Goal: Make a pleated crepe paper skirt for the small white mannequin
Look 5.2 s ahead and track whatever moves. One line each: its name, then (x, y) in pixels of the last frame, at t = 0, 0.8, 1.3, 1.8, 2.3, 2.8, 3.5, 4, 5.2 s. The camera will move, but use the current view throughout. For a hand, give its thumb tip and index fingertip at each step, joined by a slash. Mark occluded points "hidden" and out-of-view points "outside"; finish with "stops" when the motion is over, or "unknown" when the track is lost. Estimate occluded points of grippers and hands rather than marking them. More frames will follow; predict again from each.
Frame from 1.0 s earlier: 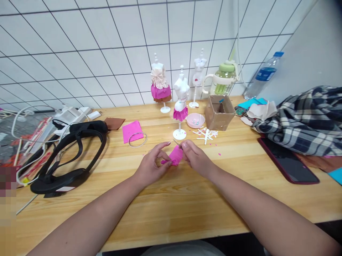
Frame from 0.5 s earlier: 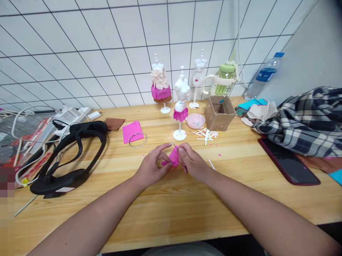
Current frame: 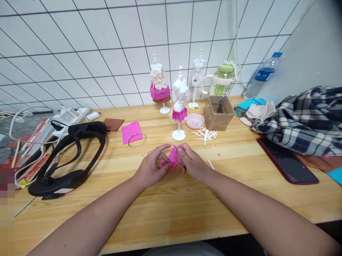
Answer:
magenta crepe paper strip: (173, 157) (173, 156) (174, 156) (174, 156) (174, 156) (174, 157) (173, 155) (173, 156) (183, 180)
black thread snips: (177, 148) (178, 148) (197, 150) (206, 160) stops
left hand: (169, 164)/(171, 145) (170, 163)/(171, 146) (168, 163)/(168, 144) (170, 163)/(168, 144) (169, 163)/(169, 144) (170, 164)/(168, 144) (172, 161)/(167, 142) (171, 160)/(167, 142) (162, 152)/(164, 139)
right hand: (178, 148)/(178, 155) (178, 149)/(177, 154) (196, 149)/(200, 149) (195, 148)/(191, 146) (197, 146)/(194, 145) (198, 144)/(197, 146) (175, 159)/(172, 161) (174, 160)/(172, 161) (181, 162)/(183, 162)

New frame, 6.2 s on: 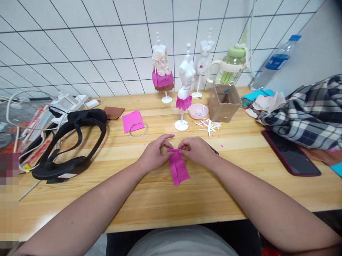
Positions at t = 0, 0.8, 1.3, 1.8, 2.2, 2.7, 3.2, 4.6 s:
magenta crepe paper strip: (178, 167) (178, 167) (178, 167) (178, 167) (180, 169) (174, 161) (174, 140) (174, 142)
left hand: (172, 152)/(174, 136) (169, 152)/(175, 138) (169, 152)/(177, 146) (169, 156)/(176, 150) (173, 155)/(175, 137) (168, 150)/(173, 135) (170, 150)/(166, 130) (173, 152)/(176, 140)
right hand: (180, 152)/(178, 151) (182, 151)/(178, 150) (183, 151)/(178, 153) (182, 149)/(178, 149) (181, 151)/(179, 153) (176, 151)/(174, 148) (181, 144)/(179, 143) (181, 149)/(184, 153)

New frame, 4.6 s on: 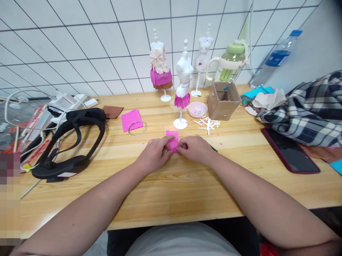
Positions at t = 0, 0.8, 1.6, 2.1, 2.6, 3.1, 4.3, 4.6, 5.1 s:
magenta crepe paper strip: (173, 141) (173, 141) (171, 140) (171, 144) (171, 146) (172, 148) (176, 153) (177, 156) (178, 156)
black thread snips: (209, 145) (209, 145) (209, 145) (209, 145) (201, 139) (190, 135) (192, 132) (194, 131) (193, 129)
left hand: (172, 151)/(175, 139) (171, 150)/(167, 126) (170, 147)/(170, 130) (172, 148)/(171, 132) (168, 150)/(168, 131) (171, 154)/(175, 138) (174, 160)/(179, 137) (174, 162)/(179, 138) (174, 161)/(176, 135)
right hand: (180, 148)/(183, 152) (180, 148)/(177, 146) (177, 149)/(176, 146) (175, 149)/(175, 150) (199, 141)/(205, 139) (179, 141)/(178, 134) (180, 137)/(182, 138) (183, 137)/(185, 128) (180, 137)/(185, 130)

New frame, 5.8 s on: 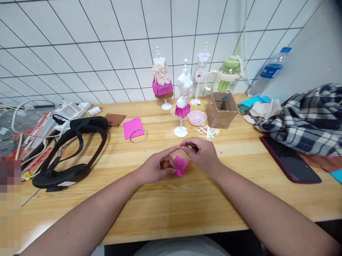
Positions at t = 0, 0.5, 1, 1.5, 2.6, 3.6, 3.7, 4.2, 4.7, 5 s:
magenta crepe paper strip: (180, 165) (179, 166) (178, 167) (179, 168) (161, 154) (171, 176) (171, 176) (173, 173) stops
black thread snips: (192, 146) (189, 139) (179, 144) (179, 145) (196, 139) hidden hidden (202, 145) stops
left hand: (177, 172)/(180, 146) (174, 169)/(173, 139) (173, 168)/(173, 139) (173, 169)/(174, 140) (159, 153)/(157, 130) (173, 163)/(170, 142) (173, 163)/(170, 142) (174, 161)/(169, 142) stops
right hand: (182, 147)/(180, 147) (185, 143)/(181, 137) (179, 148)/(180, 153) (179, 148)/(182, 155) (196, 141)/(198, 142) (193, 142)/(194, 144) (195, 141)/(194, 143) (178, 154)/(177, 156) (174, 156)/(173, 157) (175, 158)/(176, 152)

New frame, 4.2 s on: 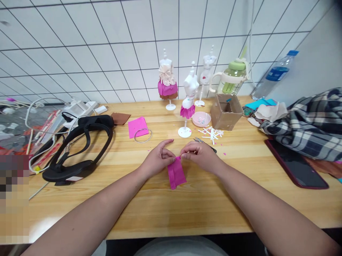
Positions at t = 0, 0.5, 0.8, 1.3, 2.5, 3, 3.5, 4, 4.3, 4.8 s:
magenta crepe paper strip: (176, 172) (175, 171) (175, 171) (172, 171) (173, 171) (174, 171) (172, 167) (173, 170) (176, 170) (179, 170)

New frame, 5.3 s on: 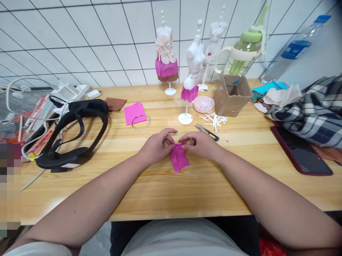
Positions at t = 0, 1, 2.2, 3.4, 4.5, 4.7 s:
magenta crepe paper strip: (180, 157) (181, 159) (182, 127) (181, 138) stops
left hand: (174, 146)/(177, 134) (173, 148)/(179, 143) (159, 128)/(154, 116) (177, 148)/(182, 131) stops
right hand: (182, 146)/(179, 144) (187, 145)/(183, 148) (190, 133)/(188, 134) (185, 145)/(184, 146) (187, 144)/(188, 146) (186, 144)/(188, 146)

